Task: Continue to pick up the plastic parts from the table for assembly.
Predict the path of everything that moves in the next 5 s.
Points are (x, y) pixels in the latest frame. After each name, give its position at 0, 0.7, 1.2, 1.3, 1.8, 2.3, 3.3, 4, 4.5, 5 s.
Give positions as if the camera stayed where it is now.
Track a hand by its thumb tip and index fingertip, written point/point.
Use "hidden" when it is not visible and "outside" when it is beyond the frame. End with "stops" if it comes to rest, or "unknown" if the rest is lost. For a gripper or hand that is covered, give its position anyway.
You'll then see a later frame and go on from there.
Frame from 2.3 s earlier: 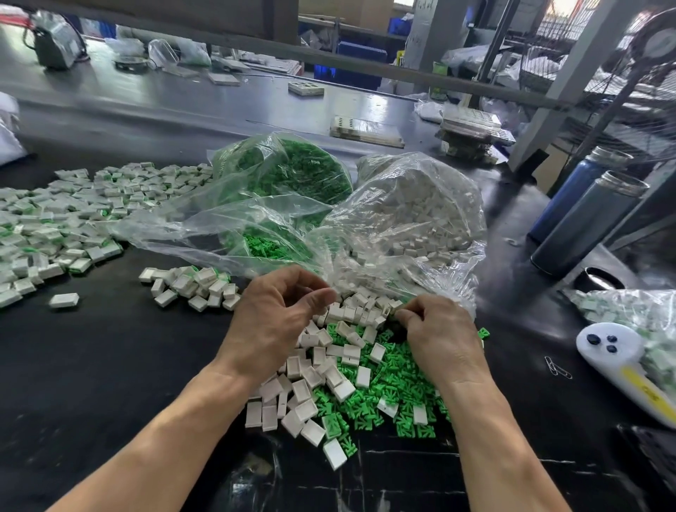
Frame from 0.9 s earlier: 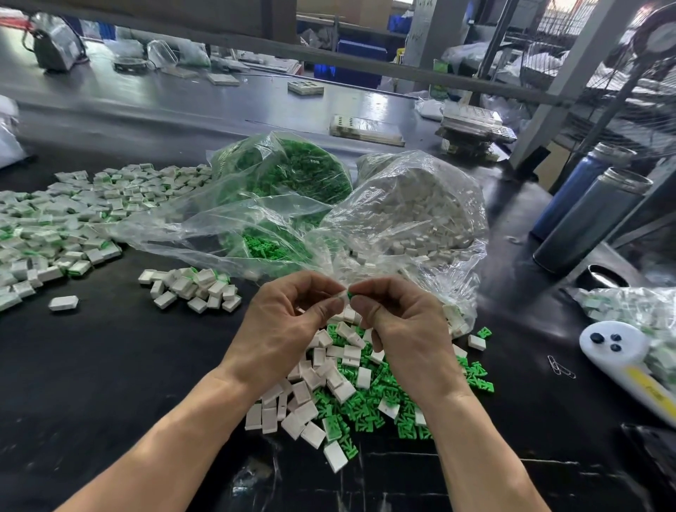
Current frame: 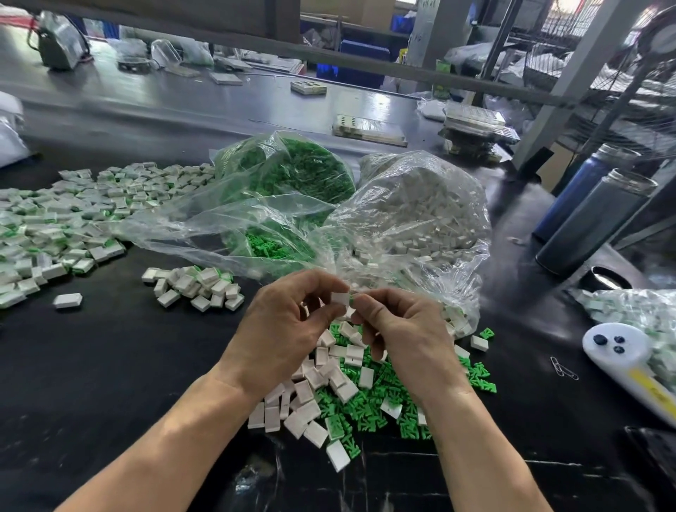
white plastic housing: (339, 300) (341, 312) (341, 304) (342, 307) (348, 293) (368, 306) (368, 302) (367, 301) (368, 301) (348, 284)
green plastic insert: hidden hidden hidden hidden hidden (377, 308) (378, 302) hidden hidden (353, 284)
left hand: (343, 310)/(348, 290) (337, 318)/(351, 303) (337, 308)/(348, 295) (340, 311)/(350, 299) (342, 305)/(350, 287) (369, 315)/(369, 305) (374, 313)/(372, 302) (373, 309)/(374, 303) (373, 306)/(374, 301) (351, 291)/(349, 284)
right hand: (358, 298)/(352, 307) (350, 312)/(350, 324) (352, 304)/(352, 320) (351, 307)/(351, 324) (360, 300)/(351, 302) (381, 273)/(338, 303) (381, 278)/(348, 301) (379, 278)/(335, 289) (378, 278)/(334, 293) (370, 275)/(358, 286)

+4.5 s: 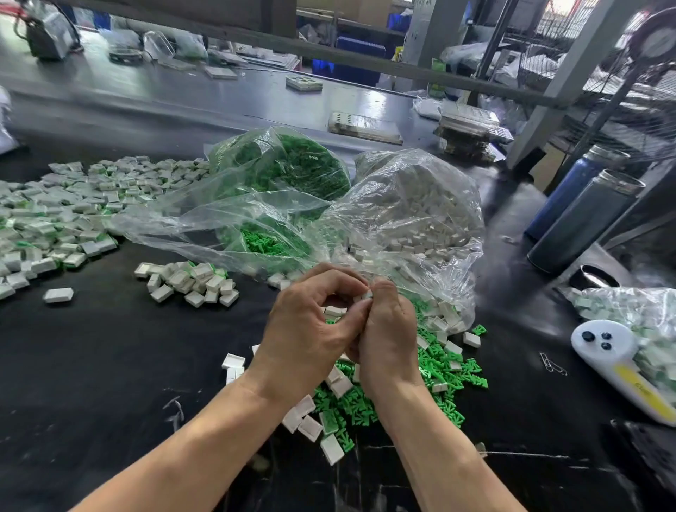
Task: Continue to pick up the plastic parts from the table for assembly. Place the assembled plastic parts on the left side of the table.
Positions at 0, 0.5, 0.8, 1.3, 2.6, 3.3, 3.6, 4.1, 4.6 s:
white plastic housing: (363, 297) (343, 280) (340, 285) (315, 285) hidden hidden hidden hidden hidden
left hand: (368, 302)/(369, 297) (346, 287)/(344, 280) (344, 293)/(344, 284) (324, 292)/(322, 281) (241, 271)/(241, 270) (259, 286)/(279, 274) (254, 284)/(279, 271) (277, 289)/(281, 279) (294, 283)/(279, 286)
right hand: (373, 274)/(330, 288) (365, 272)/(353, 282) (350, 288)/(348, 285) (362, 283)/(359, 288) (396, 293)/(397, 309) (390, 293)/(392, 310) (390, 294)/(391, 308) (394, 315)/(396, 318) (391, 323)/(396, 324)

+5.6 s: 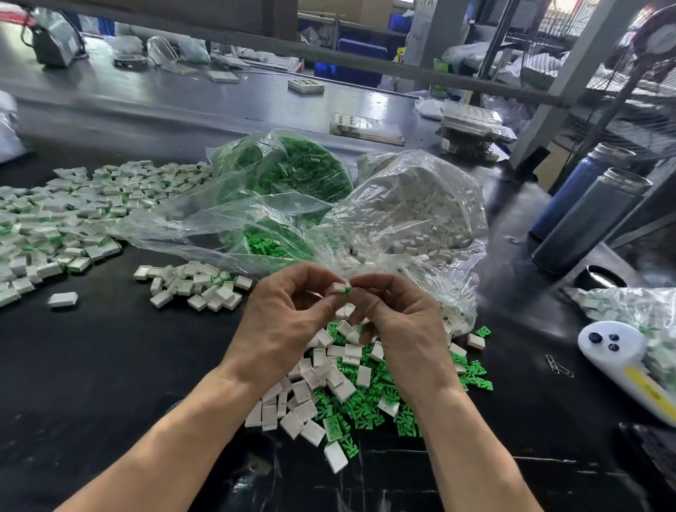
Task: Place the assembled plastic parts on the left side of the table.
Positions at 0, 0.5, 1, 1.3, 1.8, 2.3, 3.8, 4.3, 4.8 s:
white plastic housing: (337, 288) (336, 293) (327, 290) (335, 294) (333, 296) (334, 300) (342, 293) (349, 285) (363, 298)
green plastic insert: (349, 289) (348, 286) (346, 287) (344, 290) hidden hidden hidden (363, 283) (375, 296)
left hand: (345, 297)/(342, 286) (346, 304)/(348, 286) (340, 297)/(343, 287) (342, 303)/(349, 298) (341, 304)/(344, 296) (335, 308)/(345, 301) (343, 303)/(351, 286) (354, 295)/(355, 280) (370, 308)/(369, 291)
right hand: (353, 296)/(351, 286) (355, 292)/(354, 278) (353, 294)/(352, 283) (347, 297)/(347, 286) (346, 305)/(346, 292) (345, 307)/(344, 301) (350, 294)/(339, 288) (384, 265)/(334, 308) (383, 276)/(345, 297)

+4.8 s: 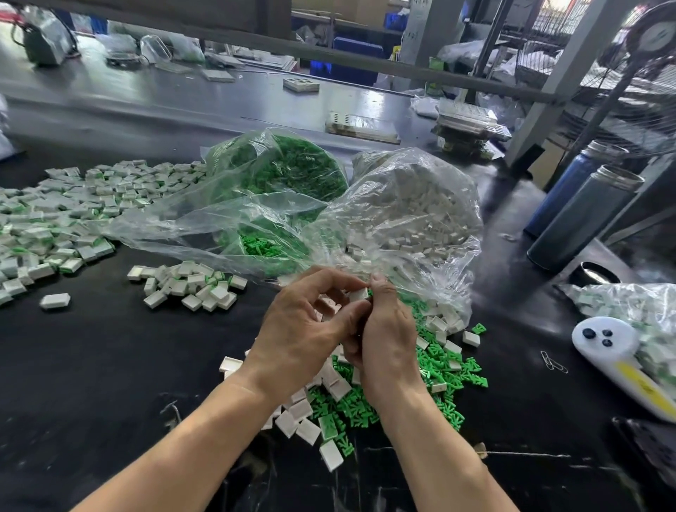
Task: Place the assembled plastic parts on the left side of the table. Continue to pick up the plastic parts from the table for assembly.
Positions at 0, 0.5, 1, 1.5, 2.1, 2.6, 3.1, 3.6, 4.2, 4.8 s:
white plastic housing: (358, 296) (358, 299) (356, 298) (356, 298) (335, 291) hidden hidden hidden hidden hidden
left hand: (365, 306)/(364, 289) (367, 306)/(364, 296) (366, 305)/(363, 297) (365, 306)/(362, 296) (346, 295)/(348, 278) (295, 290)/(291, 275) (215, 269)/(210, 260) (294, 304)/(292, 302) (291, 306)/(291, 304) (291, 303)/(286, 301)
right hand: (378, 274)/(340, 295) (372, 281)/(333, 288) (372, 277)/(327, 278) (369, 279)/(326, 291) (349, 280)/(342, 296) (363, 287)/(362, 307) (414, 298)/(408, 298) (396, 306)/(396, 289) (404, 310)/(397, 296) (408, 316)/(392, 304)

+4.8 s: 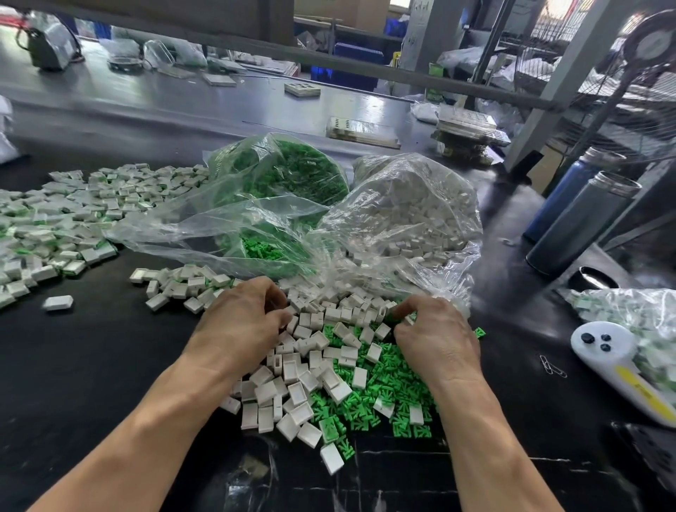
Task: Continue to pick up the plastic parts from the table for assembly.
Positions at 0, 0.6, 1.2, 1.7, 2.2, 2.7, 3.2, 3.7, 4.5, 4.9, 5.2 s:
white plastic housing: hidden (302, 291) (329, 291) (331, 289) (331, 290) (331, 300) (328, 297) (329, 301) (328, 307) (328, 306) (336, 293)
green plastic insert: hidden hidden (361, 287) (345, 289) (344, 287) (345, 297) (339, 298) (339, 301) (343, 297) stops
left hand: (292, 306)/(287, 305) (312, 299)/(304, 283) (333, 301)/(331, 284) (337, 299)/(336, 282) (338, 300)/(332, 282) (337, 310)/(339, 289) (336, 303)/(335, 285) (334, 307)/(336, 300) (333, 316)/(334, 307) (332, 314)/(332, 307) (340, 301)/(339, 296)
right hand: (408, 320)/(392, 308) (391, 312)/(394, 304) (370, 286)/(366, 290) (353, 291)/(349, 302) (351, 292)/(347, 301) (344, 299)/(347, 309) (340, 302)/(339, 303) (340, 308)/(341, 305) (338, 320)/(338, 319) (337, 316)/(336, 317) (354, 296)/(344, 297)

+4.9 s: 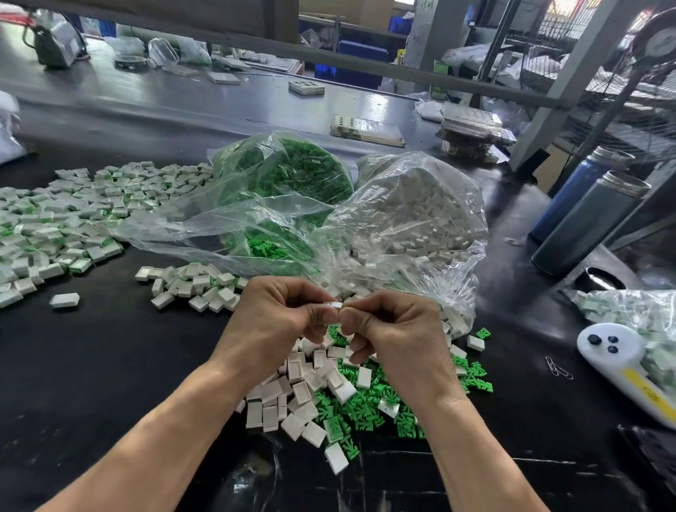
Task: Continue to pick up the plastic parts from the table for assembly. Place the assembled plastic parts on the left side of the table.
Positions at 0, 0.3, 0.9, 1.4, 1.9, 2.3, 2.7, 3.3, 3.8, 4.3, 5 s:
white plastic housing: (333, 305) (341, 292) (364, 309) (365, 305) (366, 307) (365, 306) (363, 304) (338, 290) hidden hidden hidden
green plastic insert: (349, 295) (350, 293) (378, 309) hidden hidden hidden hidden (347, 287) hidden hidden hidden
left hand: (337, 314)/(336, 307) (345, 301)/(344, 296) (373, 317)/(368, 310) (374, 317)/(372, 307) (374, 318)/(373, 309) (373, 318)/(374, 310) (370, 312)/(368, 305) (347, 298)/(342, 284) (252, 271)/(244, 272) (231, 266)/(215, 266) (291, 310)/(295, 296)
right hand: (342, 316)/(341, 317) (359, 296)/(349, 297) (378, 284)/(346, 310) (375, 286)/(338, 289) (374, 285)/(338, 289) (375, 284)/(336, 280) (380, 278)/(336, 293) (351, 288)/(347, 296) (374, 284)/(367, 290) (386, 293)/(385, 308) (386, 345)/(387, 340)

